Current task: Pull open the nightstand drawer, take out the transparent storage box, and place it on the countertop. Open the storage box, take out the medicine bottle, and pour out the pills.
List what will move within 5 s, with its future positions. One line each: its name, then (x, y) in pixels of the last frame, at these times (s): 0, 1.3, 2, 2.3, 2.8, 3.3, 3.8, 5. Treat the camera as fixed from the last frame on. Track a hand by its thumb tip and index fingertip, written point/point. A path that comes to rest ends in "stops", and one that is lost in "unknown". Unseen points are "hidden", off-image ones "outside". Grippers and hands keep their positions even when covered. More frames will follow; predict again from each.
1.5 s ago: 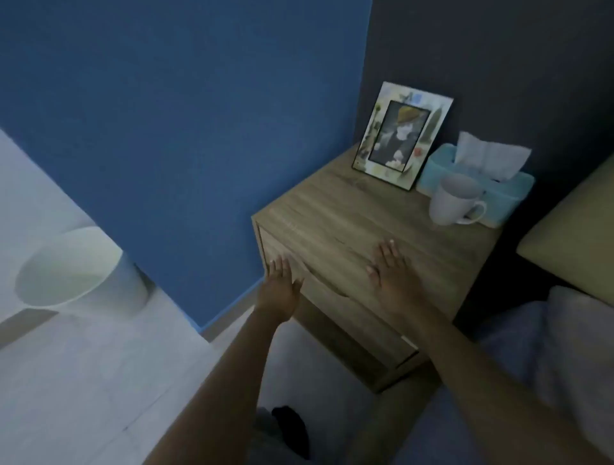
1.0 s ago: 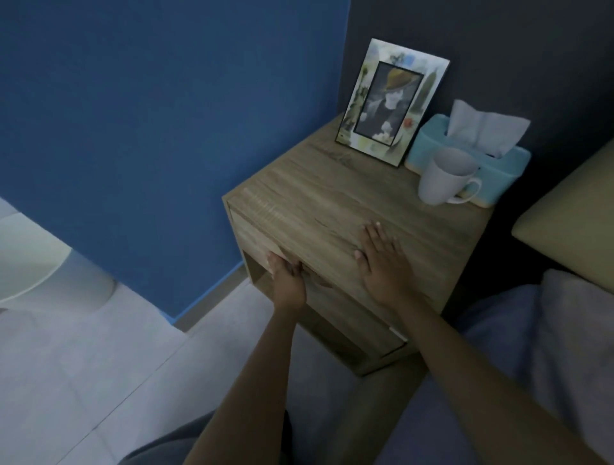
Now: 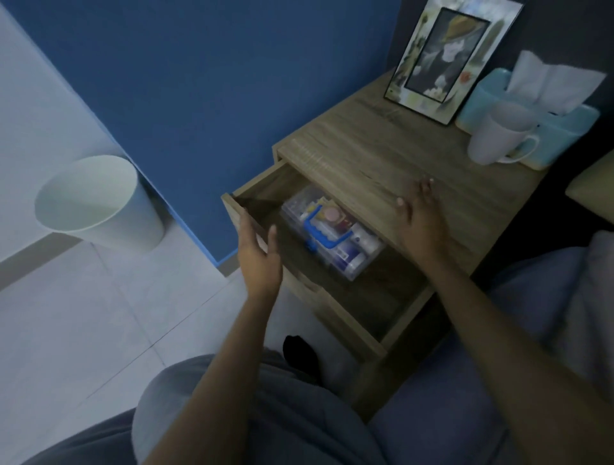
clear storage box with blue handle: (331, 232) (319, 233) (314, 178) (348, 130) (384, 128) (386, 128) (382, 129) (390, 123)
left hand: (270, 226)/(246, 210) (287, 182)/(285, 201) (267, 95)/(266, 135) (286, 71)/(289, 111) (335, 96)/(328, 126) (344, 94)/(329, 100) (384, 122)/(386, 151) (343, 107)/(335, 105)
right hand: (404, 198)/(416, 182) (349, 254)/(351, 250) (371, 189)/(353, 196) (422, 121)/(394, 134) (445, 95)/(430, 119) (443, 100)/(423, 121) (442, 99)/(424, 119) (503, 78)/(441, 93)

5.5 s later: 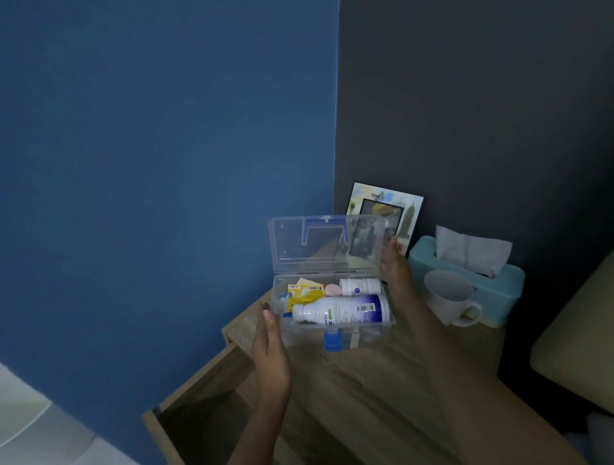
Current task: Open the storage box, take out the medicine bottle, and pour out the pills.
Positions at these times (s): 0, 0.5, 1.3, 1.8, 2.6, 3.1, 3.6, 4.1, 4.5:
small clear pill jar: (333, 292) (333, 292) (344, 294) (351, 295) (385, 388) (398, 399) (392, 401) stops
round pink jar lid: (333, 290) (333, 290) (343, 290) (350, 291) (380, 386) (393, 397) (387, 399) (385, 395) (368, 388)
left hand: (270, 313)/(265, 299) (273, 314)/(264, 298) (341, 292)/(328, 286) (349, 291)/(346, 286) (376, 364)/(382, 389) (390, 387)/(390, 397) (380, 378)/(381, 404) (384, 370)/(382, 404) (365, 358)/(370, 396)
right hand: (390, 236)/(388, 242) (377, 255)/(372, 262) (381, 290)/(379, 277) (367, 287)/(354, 274) (389, 381)/(374, 364) (397, 393)/(385, 372) (391, 394)/(381, 375) (392, 396)/(384, 371) (391, 401)/(392, 374)

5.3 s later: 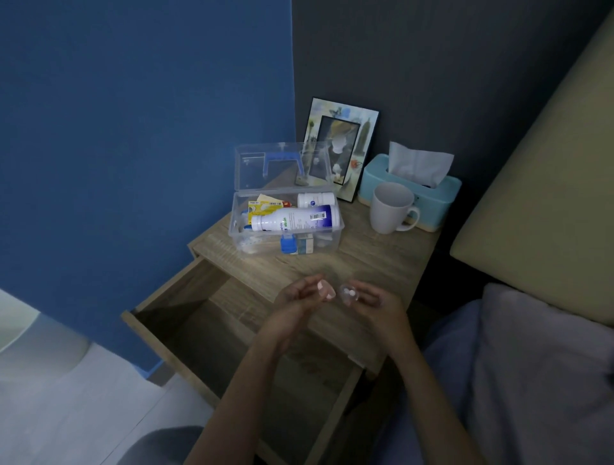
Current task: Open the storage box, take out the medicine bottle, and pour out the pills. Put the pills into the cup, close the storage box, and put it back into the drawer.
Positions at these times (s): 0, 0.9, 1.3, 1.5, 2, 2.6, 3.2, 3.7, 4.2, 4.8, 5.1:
white mug: (391, 208) (391, 208) (391, 208) (391, 208) (391, 208) (389, 238) (382, 257) (384, 253) stops
left hand: (327, 290)/(328, 279) (334, 309)/(329, 276) (317, 292)/(314, 264) (312, 294)/(310, 266) (312, 293)/(311, 266) (312, 295)/(310, 267) (312, 294)/(309, 267) (270, 258)/(254, 230) (244, 227)/(231, 219) (243, 223)/(239, 220) (219, 215)/(234, 213)
right hand: (345, 300)/(347, 282) (351, 310)/(355, 284) (399, 238)/(395, 230) (414, 213)/(410, 215) (415, 200)/(412, 212) (421, 241)/(407, 253) (413, 258)/(402, 269) (391, 199)/(379, 201) (324, 154)/(325, 172) (368, 160)/(352, 165) (333, 182)/(322, 193)

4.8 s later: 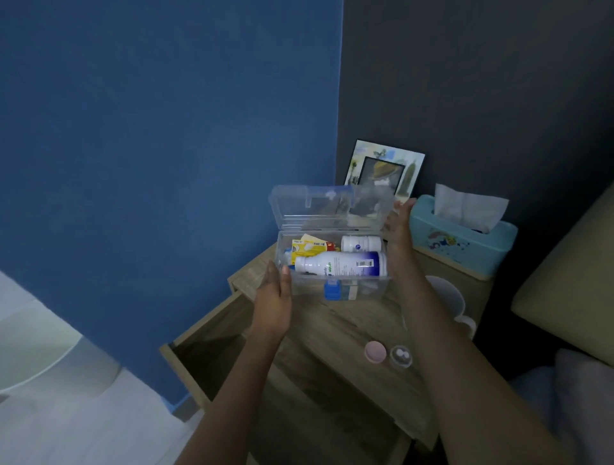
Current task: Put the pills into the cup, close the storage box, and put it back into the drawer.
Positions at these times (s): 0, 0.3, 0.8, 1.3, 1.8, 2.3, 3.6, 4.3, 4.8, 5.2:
clear storage box with blue handle: (332, 257) (330, 260) (331, 260) (329, 260) (329, 260) (329, 260) (332, 259) (283, 273) (235, 360) (248, 361)
left hand: (287, 264)/(281, 258) (265, 256)/(277, 252) (291, 249)/(291, 256) (332, 278)/(338, 303) (335, 271)/(338, 293) (332, 274)/(341, 293) (289, 226)/(295, 241) (236, 222)/(239, 240) (200, 295)/(204, 290) (223, 302)/(223, 316)
right hand: (417, 205)/(396, 207) (379, 226)/(366, 235) (372, 244)/(382, 237) (371, 244)/(380, 236) (372, 245)/(379, 236) (374, 247)/(378, 237) (380, 225)/(369, 241) (352, 252)/(332, 272) (292, 363)/(296, 359) (290, 376)/(298, 375)

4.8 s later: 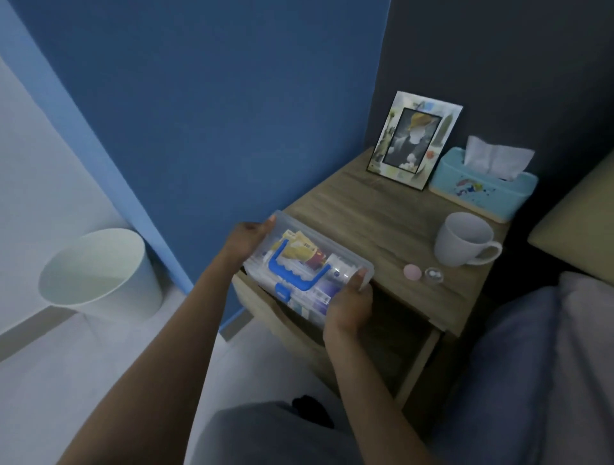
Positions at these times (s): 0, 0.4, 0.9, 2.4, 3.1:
wooden nightstand drawer: (331, 340) (331, 340) (331, 340) (332, 319) (340, 284)
clear storage box with blue handle: (307, 268) (310, 275) (316, 288) (327, 281) hidden
left hand: (274, 218)/(270, 217) (285, 229)/(280, 243) (295, 245)/(287, 265) (278, 258)/(264, 259) (307, 232)/(304, 234)
right hand: (357, 269)/(353, 271) (347, 285)/(348, 288) (349, 296)/(349, 299) (349, 262)/(360, 241) (347, 267)/(360, 243)

